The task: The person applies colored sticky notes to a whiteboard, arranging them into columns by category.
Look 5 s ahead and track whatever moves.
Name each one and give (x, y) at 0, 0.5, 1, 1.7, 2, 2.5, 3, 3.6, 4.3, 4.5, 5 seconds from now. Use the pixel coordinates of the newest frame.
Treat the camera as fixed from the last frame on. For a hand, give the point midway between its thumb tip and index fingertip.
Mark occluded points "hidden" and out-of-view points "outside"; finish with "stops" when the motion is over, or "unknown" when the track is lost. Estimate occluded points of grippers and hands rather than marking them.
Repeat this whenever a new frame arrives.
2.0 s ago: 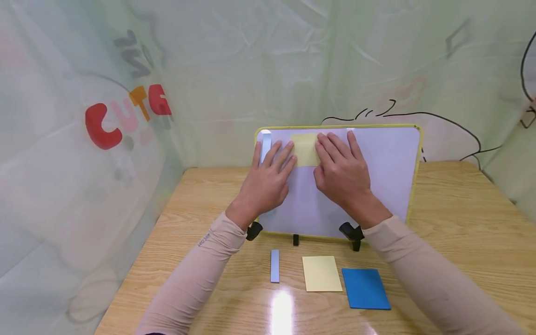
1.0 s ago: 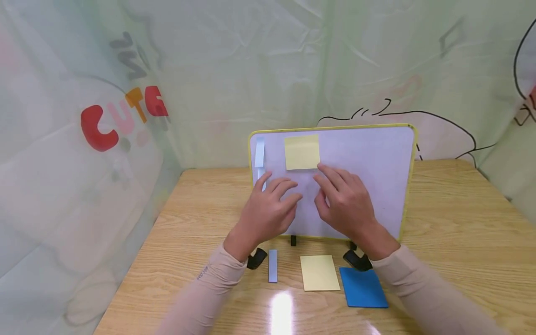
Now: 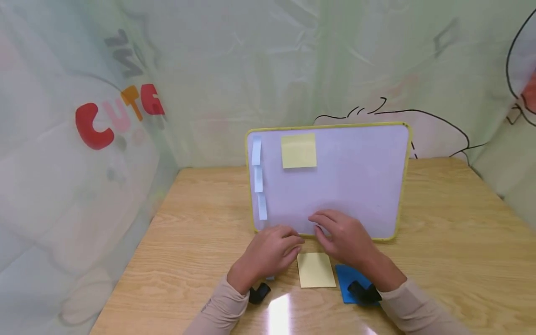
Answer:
yellow square sticky note: (317, 270) (317, 270) (317, 270) (313, 267) (311, 263) (310, 259) (309, 259) (310, 260) (308, 258) stops
left hand: (314, 245) (314, 252) (310, 258) (309, 258) (308, 258) (312, 260) (310, 263) stops
right hand: (324, 225) (327, 245) (328, 268) (327, 270) (331, 265) (328, 262) (325, 260) (325, 257) (325, 257) (325, 256) (327, 252)

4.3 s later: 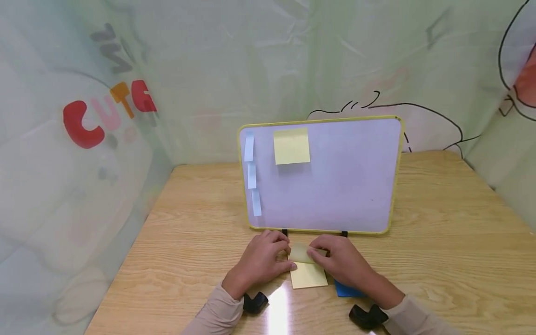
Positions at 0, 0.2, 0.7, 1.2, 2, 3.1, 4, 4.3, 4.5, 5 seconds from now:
yellow square sticky note: (302, 253) (302, 253) (304, 250) (306, 248) (307, 245) (311, 241) (318, 231) (322, 226) (323, 224) (316, 216)
right hand: (319, 252) (319, 251) (321, 247) (324, 245) (326, 242) (331, 237) (338, 230) (341, 225) (341, 225) (334, 214)

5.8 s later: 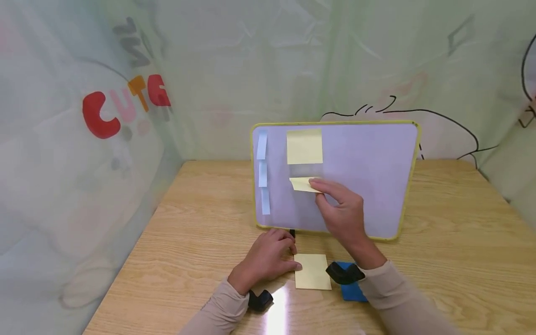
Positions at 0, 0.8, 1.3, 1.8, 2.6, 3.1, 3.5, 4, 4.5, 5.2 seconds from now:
left hand: (309, 260) (309, 260) (309, 259) (309, 259) (302, 217) (306, 189) (309, 187) (311, 191) (308, 187) (307, 186)
right hand: (326, 188) (318, 183) (318, 183) (318, 184) (319, 184) (320, 185) (321, 186) (321, 187) (317, 182) (314, 181)

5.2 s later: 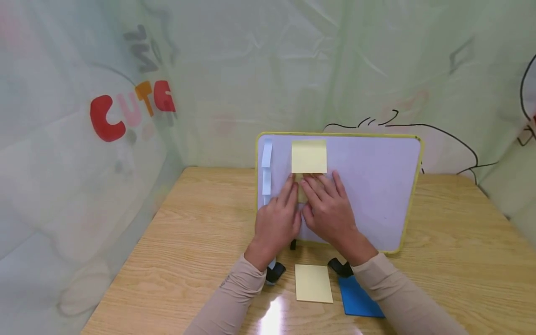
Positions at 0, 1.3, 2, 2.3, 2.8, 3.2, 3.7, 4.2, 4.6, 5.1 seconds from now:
left hand: (310, 195) (309, 195) (308, 195) (308, 196) (307, 196) (308, 195) (309, 196) (315, 208) (315, 225) (316, 234)
right hand: (317, 190) (325, 192) (324, 192) (323, 193) (322, 191) (331, 193) (333, 197) (331, 204) (328, 221) (327, 235)

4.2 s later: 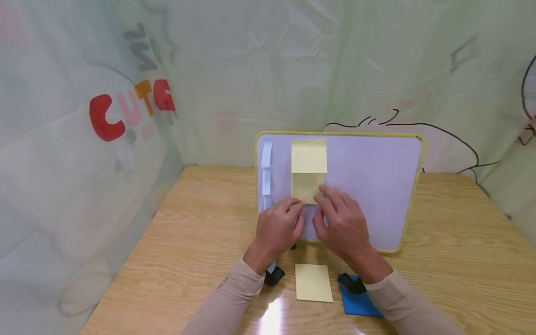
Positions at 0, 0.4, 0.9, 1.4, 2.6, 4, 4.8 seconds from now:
yellow square sticky note: (313, 283) (313, 283) (313, 283) (313, 283) (313, 283) (310, 266) (312, 263)
left hand: (315, 208) (315, 224) (316, 234) (313, 246) (311, 258) (309, 260) (310, 266)
right hand: (331, 204) (327, 220) (327, 234) (327, 248) (324, 281) (329, 271) (328, 258)

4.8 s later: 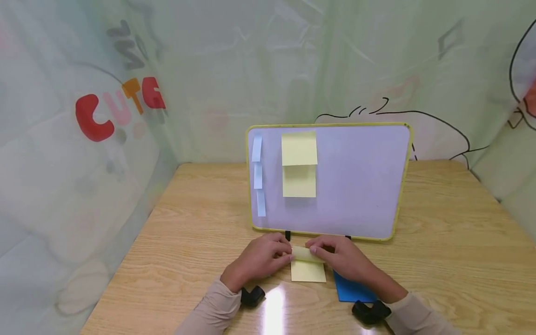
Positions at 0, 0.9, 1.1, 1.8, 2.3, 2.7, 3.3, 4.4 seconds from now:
yellow square sticky note: (306, 254) (307, 253) (306, 251) (308, 248) (308, 245) (309, 244) (310, 242) (312, 238)
right hand: (321, 249) (323, 256) (322, 252) (324, 246) (327, 244) (328, 242) (329, 241) (332, 236)

